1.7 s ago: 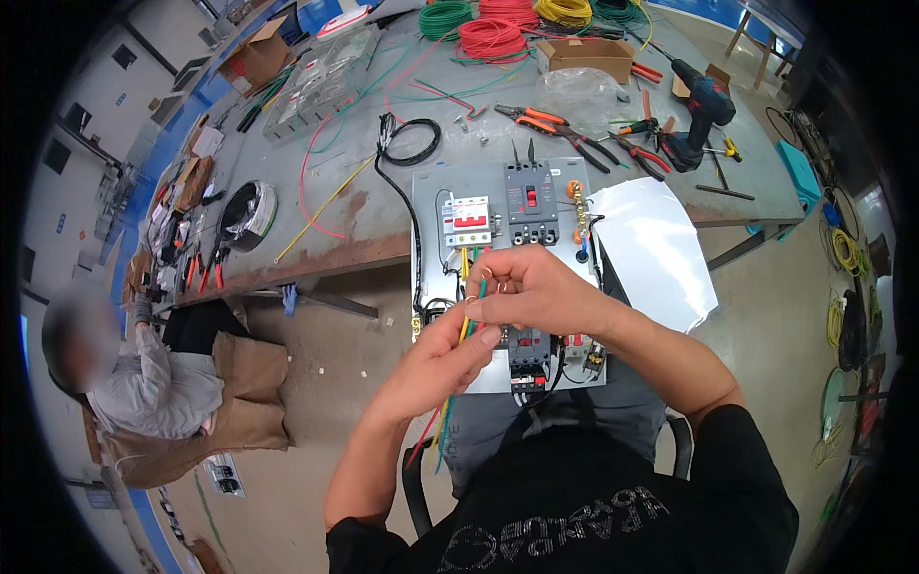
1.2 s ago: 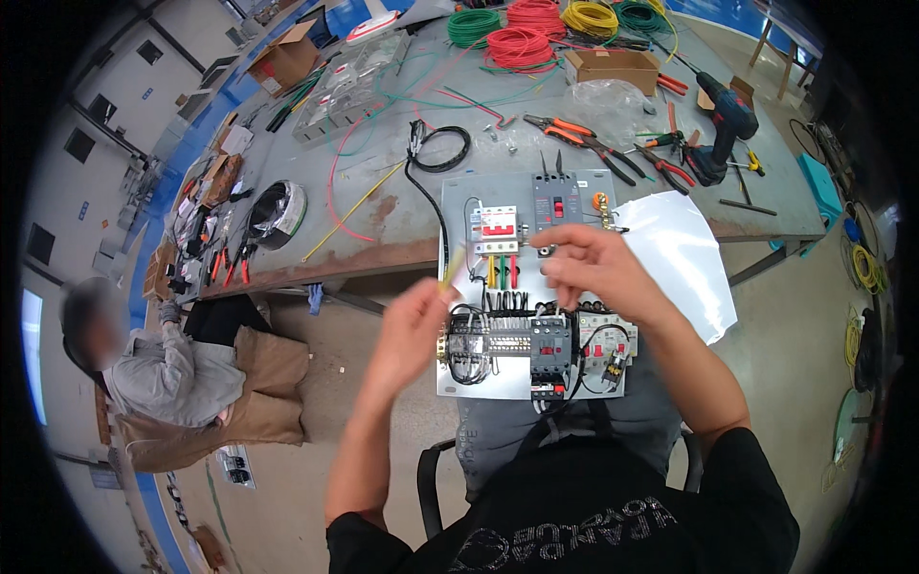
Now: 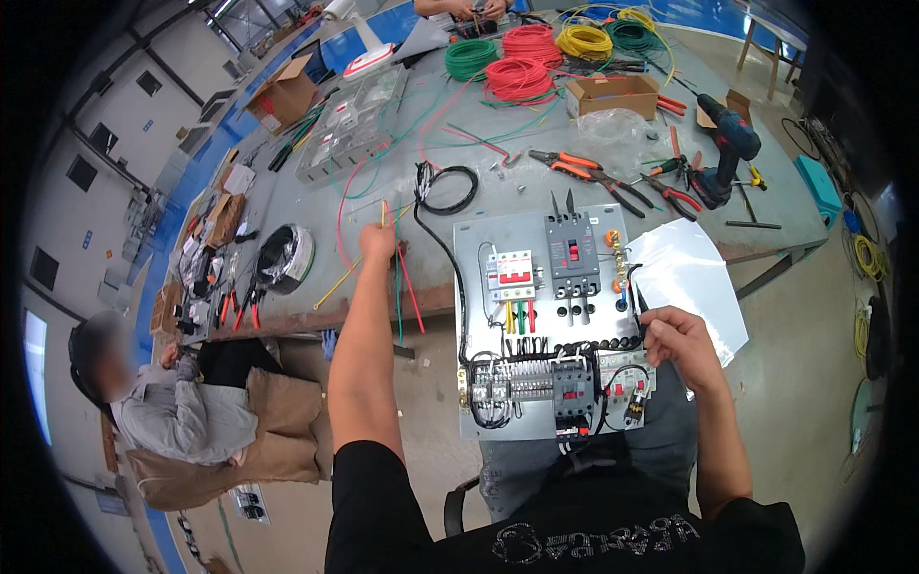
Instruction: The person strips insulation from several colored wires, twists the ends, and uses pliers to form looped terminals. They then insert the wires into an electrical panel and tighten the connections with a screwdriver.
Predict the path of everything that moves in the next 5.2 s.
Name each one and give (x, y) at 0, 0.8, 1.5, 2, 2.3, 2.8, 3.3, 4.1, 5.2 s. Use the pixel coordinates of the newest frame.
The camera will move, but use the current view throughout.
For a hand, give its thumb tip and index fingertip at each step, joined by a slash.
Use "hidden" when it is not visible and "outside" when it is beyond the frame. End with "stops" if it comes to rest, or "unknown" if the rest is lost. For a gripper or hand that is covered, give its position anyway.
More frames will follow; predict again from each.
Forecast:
yellow wire with looped end: (383, 218) (564, 342) (582, 356) (587, 372) (606, 368) (583, 401) (458, 341) (463, 312) (464, 390)
pair of red and green wires: (404, 280) (442, 277) stops
left hand: (386, 223)/(387, 229) (561, 359)/(572, 350) (565, 380)/(571, 349) (574, 389)/(580, 358) (576, 395)/(589, 362) (564, 406)/(577, 384) (558, 403)/(548, 394) (552, 408)/(548, 382) (553, 419)/(565, 403)
right hand: (654, 324)/(642, 321) (599, 327)/(580, 321) (617, 322)/(575, 334) (630, 340)/(588, 338) (637, 347)/(594, 351) (635, 368)/(603, 392) (611, 399)/(590, 425) (603, 388)/(573, 399) (600, 416)/(601, 434)

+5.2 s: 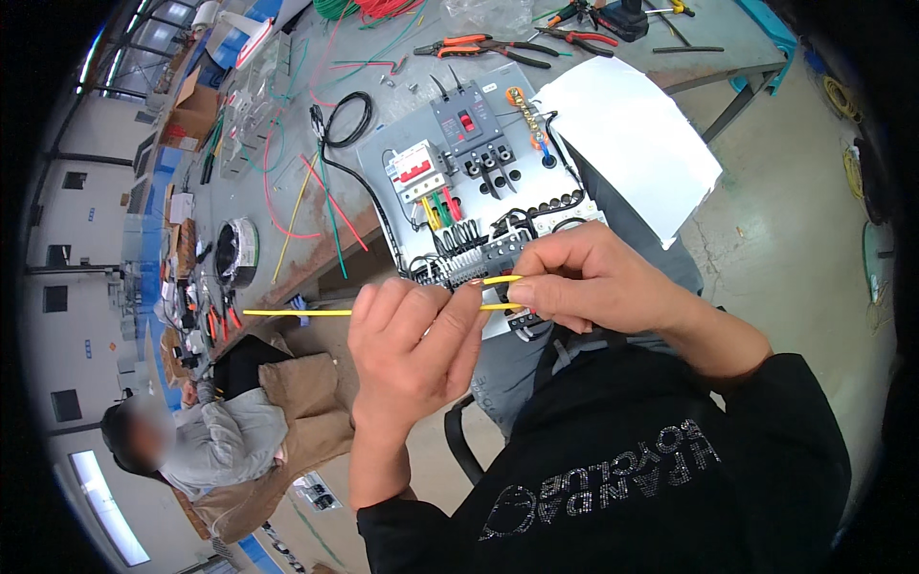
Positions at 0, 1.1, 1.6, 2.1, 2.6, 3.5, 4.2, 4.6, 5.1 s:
yellow wire with looped end: (349, 313) (478, 298) (474, 247) (467, 196) (410, 105) (409, 119) (459, 173) (468, 198) (478, 214)
left hand: (476, 313)/(473, 290) (471, 306)/(450, 285) (458, 260)/(456, 247) (458, 212)/(457, 182) (413, 130)/(415, 94) (415, 156)/(415, 132) (453, 191)/(459, 170) (466, 207)/(471, 198) (470, 206)/(475, 212)
right hand: (517, 293)/(535, 315) (506, 282)/(508, 301) (494, 257)/(494, 263) (496, 197)/(508, 206) (409, 107)/(441, 123) (406, 146)/(436, 141) (447, 199)/(471, 185) (473, 218)/(482, 208) (480, 235)/(497, 222)

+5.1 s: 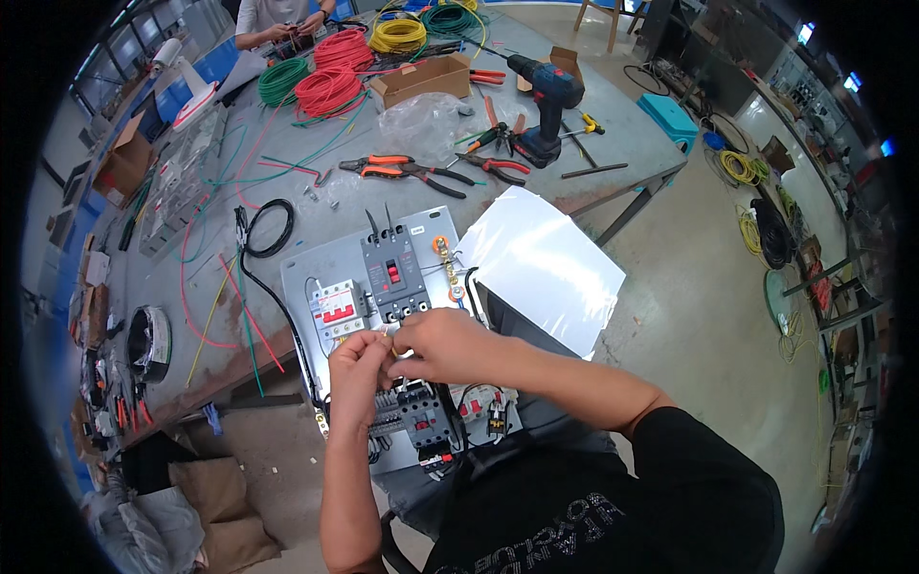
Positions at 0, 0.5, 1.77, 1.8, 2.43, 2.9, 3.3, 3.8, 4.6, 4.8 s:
yellow wire with looped end: (393, 347) (387, 342) (398, 341) (399, 338) (404, 335) (406, 334) (401, 335) (404, 332) (402, 327) (400, 325)
yellow and black T-handle hex key: (590, 125) (590, 125) hidden hidden (367, 133) (370, 176) (376, 227) (386, 326) (462, 346) (499, 346)
small metal bolt: (333, 198) (333, 198) (333, 198) (333, 198) (334, 205) (335, 211) (336, 217) (397, 320) (391, 315) (391, 315)
left hand: (386, 339)/(390, 345) (388, 344)/(389, 351) (397, 343)/(401, 345) (398, 342)/(401, 345) (406, 344)/(407, 336) (409, 343)/(411, 337) (405, 345)/(405, 338) (412, 341)/(408, 332) (404, 340)/(395, 318) (403, 337)/(396, 320)
right hand: (398, 369)/(412, 355) (512, 200)/(516, 199) (573, 127)/(574, 121) (575, 124)/(577, 119) (377, 149)/(381, 137) (343, 211)/(344, 195) (338, 219)/(334, 208) (408, 323)/(398, 309) (457, 287)/(409, 252) (487, 265)/(443, 240)

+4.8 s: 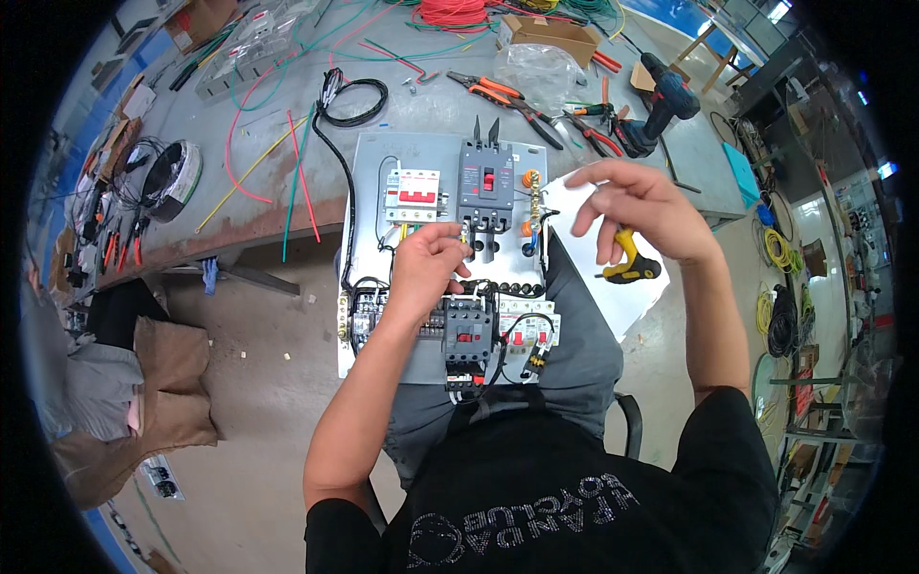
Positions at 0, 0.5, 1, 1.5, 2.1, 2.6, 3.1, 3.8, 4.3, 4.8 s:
yellow and black T-handle hex key: (629, 264) (640, 226) (495, 147) (469, 166) (451, 178) (461, 166) (449, 162) (474, 166) (455, 159) (487, 164)
left hand: (467, 248)/(462, 231) (466, 246)/(457, 237) (462, 245)/(452, 240) (462, 239)/(456, 236) (459, 236)/(451, 231) (456, 241)/(449, 223) (452, 239)/(454, 216) (452, 241)/(451, 244) (477, 215)/(459, 180) (489, 203)/(481, 199)
right hand: (603, 204)/(566, 167) (567, 209)/(538, 215) (470, 195)/(492, 204) (468, 207)/(472, 199) (458, 215)/(472, 206) (452, 212)/(457, 194) (459, 209)/(467, 198) (457, 212)/(478, 194) (456, 205)/(477, 197) (492, 121)/(467, 108)

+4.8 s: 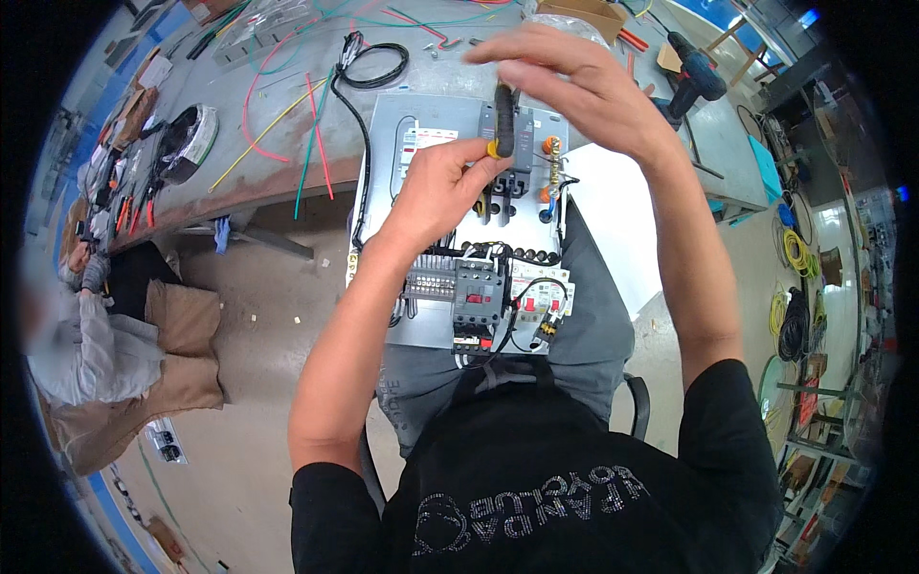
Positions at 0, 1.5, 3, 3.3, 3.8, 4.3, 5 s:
yellow and black T-handle hex key: (503, 122) (490, 142) (481, 146) (482, 161) (492, 147) (501, 124) (487, 141)
left hand: (504, 163)/(497, 160) (487, 178)/(482, 170) (475, 216)/(464, 216) (469, 212)/(458, 209) stops
right hand: (508, 76)/(483, 64) (514, 153)/(514, 120) (474, 142)/(493, 116) (473, 169)/(464, 140) (465, 120)/(473, 105) (492, 146)/(517, 112) (470, 159)/(459, 107)

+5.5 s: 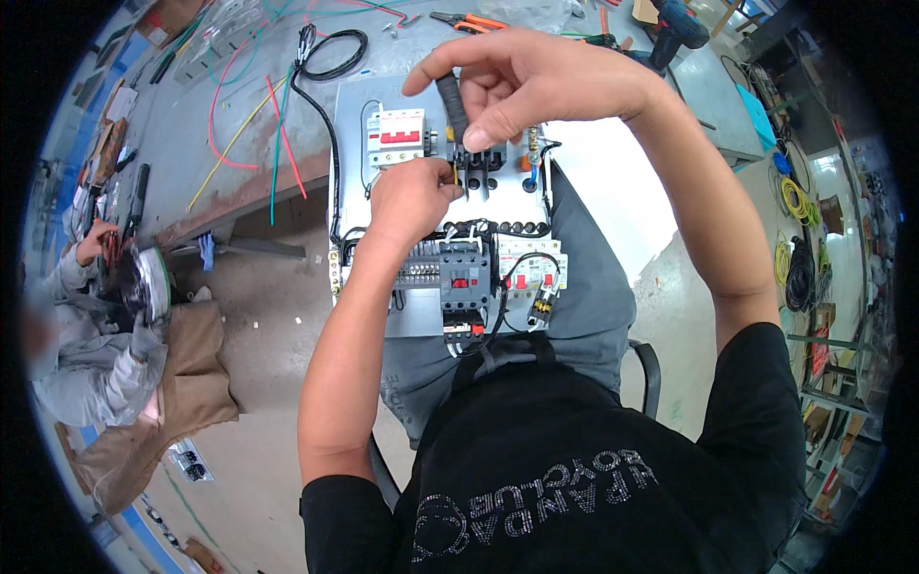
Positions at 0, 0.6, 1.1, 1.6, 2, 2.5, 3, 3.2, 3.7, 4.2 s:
yellow and black T-handle hex key: (452, 103) (475, 132) (458, 129) (489, 127) (470, 140) (456, 137) (442, 129) (447, 129) (437, 137) (424, 152)
left hand: (456, 194)/(445, 187) (453, 193)/(443, 186) (456, 193)/(447, 186) (455, 191)/(449, 183) (455, 189)/(448, 187) (457, 189)/(455, 188) (452, 183)/(453, 185) (454, 182)/(455, 183) (446, 183)/(431, 152) (450, 166)/(457, 122)
right hand: (463, 146)/(423, 101) (419, 129)/(427, 125) (438, 121)/(426, 111) (502, 120)/(435, 96) (512, 169)/(426, 125) (481, 172)/(441, 112) (431, 171)/(446, 108) (439, 167)/(453, 105) (440, 165)/(441, 130) (424, 175)/(428, 144)

